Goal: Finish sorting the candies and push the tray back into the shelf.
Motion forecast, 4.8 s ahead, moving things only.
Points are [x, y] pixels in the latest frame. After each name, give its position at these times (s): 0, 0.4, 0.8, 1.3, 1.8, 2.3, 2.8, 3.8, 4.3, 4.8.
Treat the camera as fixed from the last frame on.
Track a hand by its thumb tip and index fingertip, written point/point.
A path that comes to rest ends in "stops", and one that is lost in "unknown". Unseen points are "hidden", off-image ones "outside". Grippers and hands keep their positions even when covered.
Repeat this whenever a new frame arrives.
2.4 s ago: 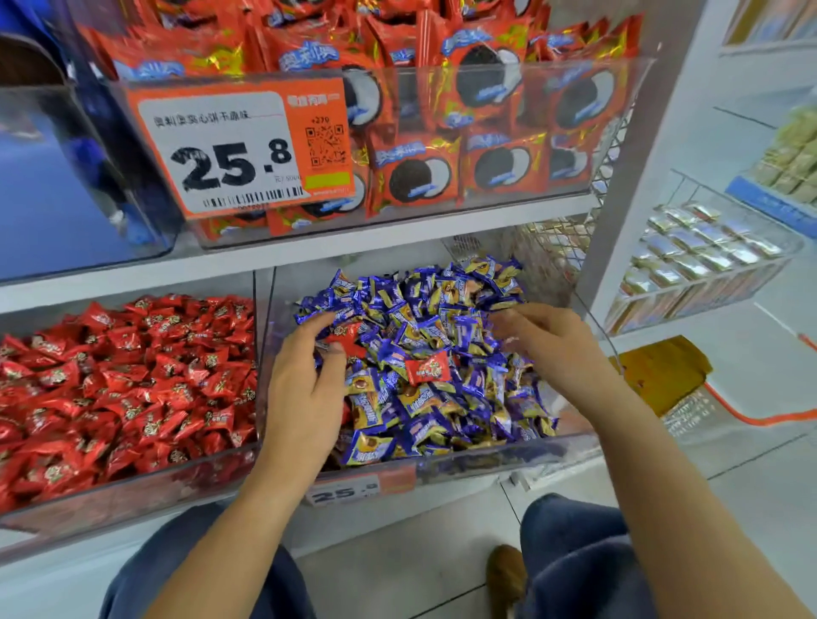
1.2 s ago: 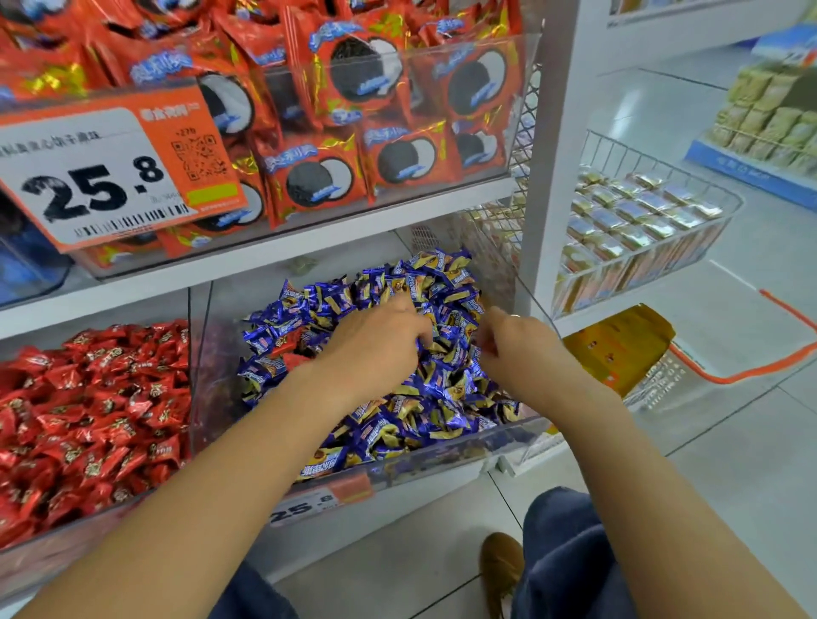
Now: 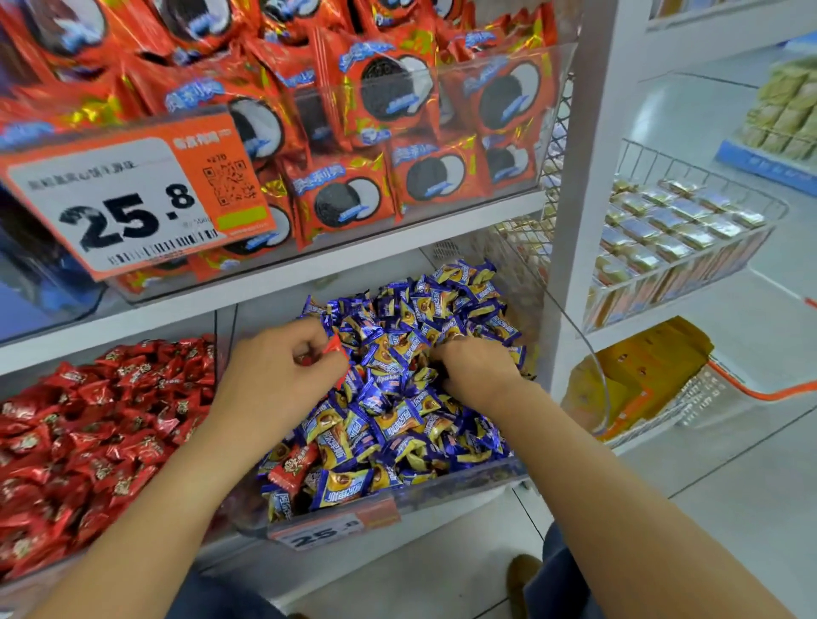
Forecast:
red-wrapped candy: [336, 351] [304, 360] [309, 377] [306, 382] [321, 391] [315, 391] [315, 385] [285, 392] [236, 393] hidden
red-wrapped candy: [294, 467] [294, 467] [294, 467] [294, 467] [294, 467] [294, 467] [294, 467] [294, 467] [294, 467] [302, 500]
red-wrapped candy: hidden hidden hidden hidden hidden [480, 344] [466, 339] [379, 363] [365, 328] [339, 341]
left hand: [344, 359]/[327, 361] [329, 371]/[296, 389] [332, 378]/[340, 384] [329, 365]/[345, 377] [344, 376]/[359, 391] [343, 375]/[360, 387] [340, 368]/[357, 376] [299, 375]/[312, 356] [259, 381]/[248, 386] [303, 478]/[289, 475]
right hand: [444, 369]/[430, 354] [471, 316]/[486, 315] [407, 360]/[427, 368] [480, 308]/[501, 323] [458, 365]/[444, 360] [450, 353]/[469, 357] [466, 331]/[495, 345] [358, 368]/[354, 365] [339, 337]/[346, 329] [311, 340]/[319, 335]

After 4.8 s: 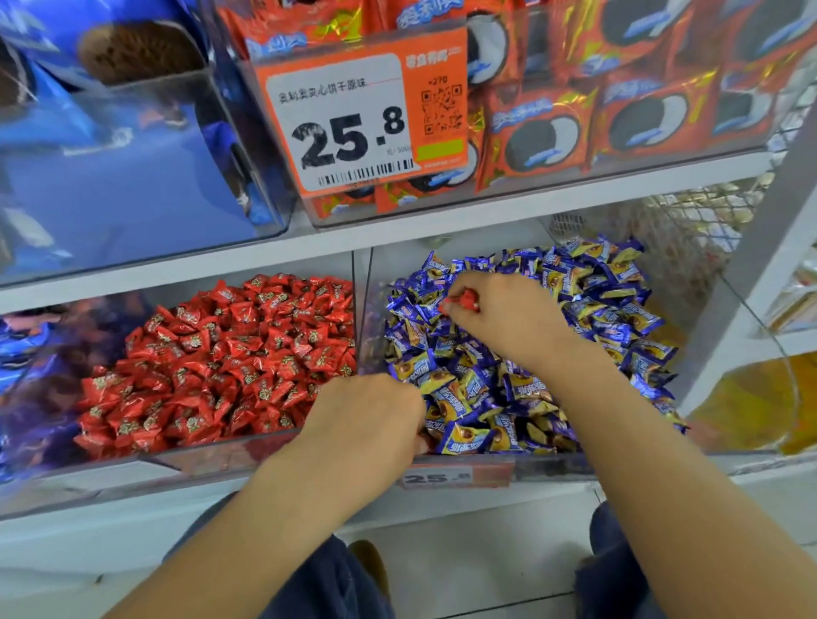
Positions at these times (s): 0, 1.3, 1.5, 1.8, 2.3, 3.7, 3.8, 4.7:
left hand: [426, 423]/[410, 417] [275, 363]/[261, 321] [341, 363]/[314, 313] [326, 344]/[296, 296] [639, 388]/[624, 354] [480, 326]/[482, 296] [475, 329]/[473, 293] [426, 356]/[464, 309]
right hand: [443, 294]/[447, 291] [364, 352]/[378, 343] [441, 378]/[444, 373] [613, 352]/[601, 346] [704, 337]/[724, 290] [571, 364]/[552, 361] [564, 357]/[567, 357] [629, 313]/[594, 288]

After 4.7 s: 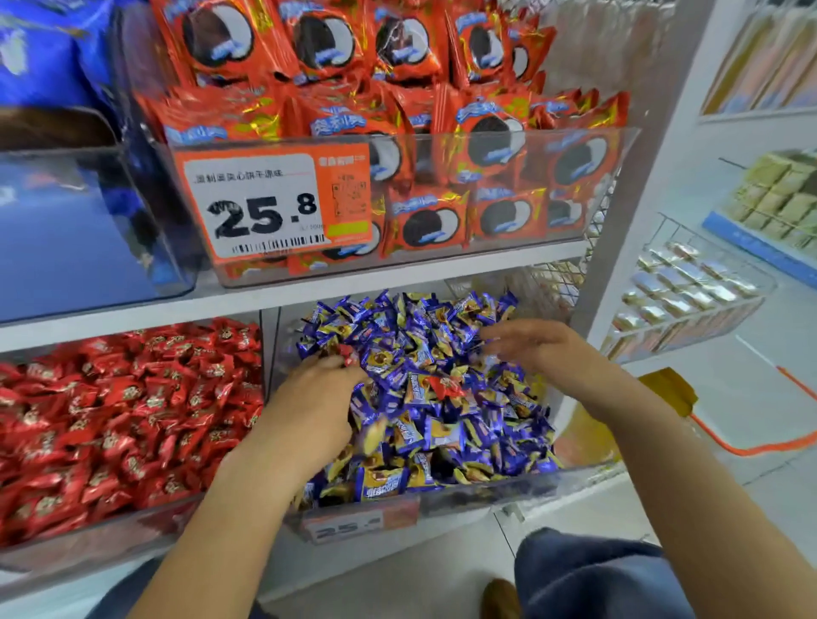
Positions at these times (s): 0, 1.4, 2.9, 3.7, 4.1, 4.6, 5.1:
red-wrapped candy: [446, 388] [462, 384] hidden hidden hidden hidden hidden
left hand: [336, 404]/[372, 356] [459, 392]/[462, 360] [245, 406]/[222, 362] [297, 450]/[310, 400] [287, 452]/[308, 390] [287, 457]/[315, 399] [281, 461]/[321, 410]
right hand: [506, 357]/[479, 336] [520, 354]/[533, 368] [323, 481]/[328, 400] [460, 394]/[464, 357] [314, 422]/[321, 370] [355, 332]/[370, 305] [317, 406]/[302, 376]

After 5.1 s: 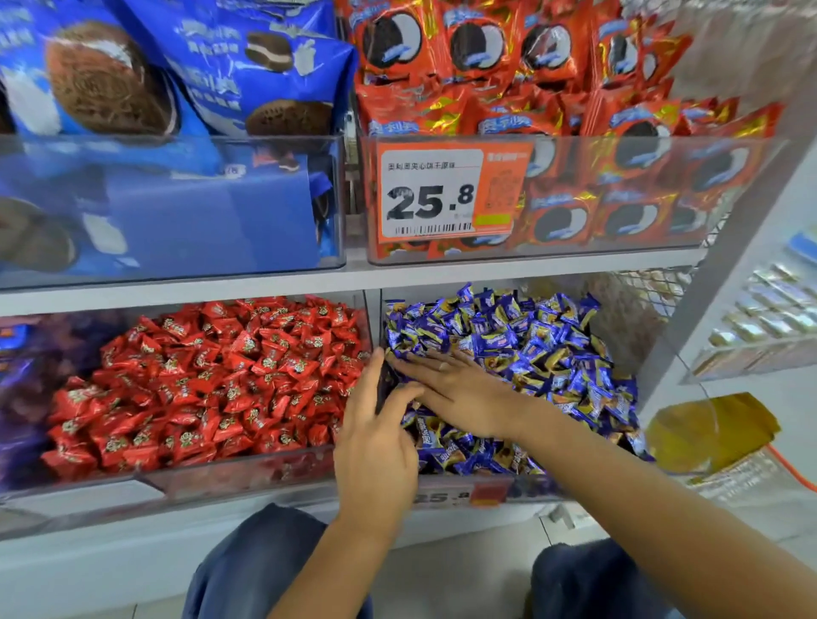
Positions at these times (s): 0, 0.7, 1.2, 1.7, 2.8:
clear tray of blue-wrapped candies: [508, 385] [504, 386] [488, 354] [480, 350] [483, 349]
left hand: [384, 429]/[420, 387] [474, 512]/[446, 506] [449, 425]/[454, 417] [433, 426]/[447, 414] [383, 480]/[404, 470]
right hand: [410, 385]/[394, 356] [628, 484]/[619, 478] [603, 409]/[600, 402] [590, 425]/[590, 414] [633, 402]/[620, 395]

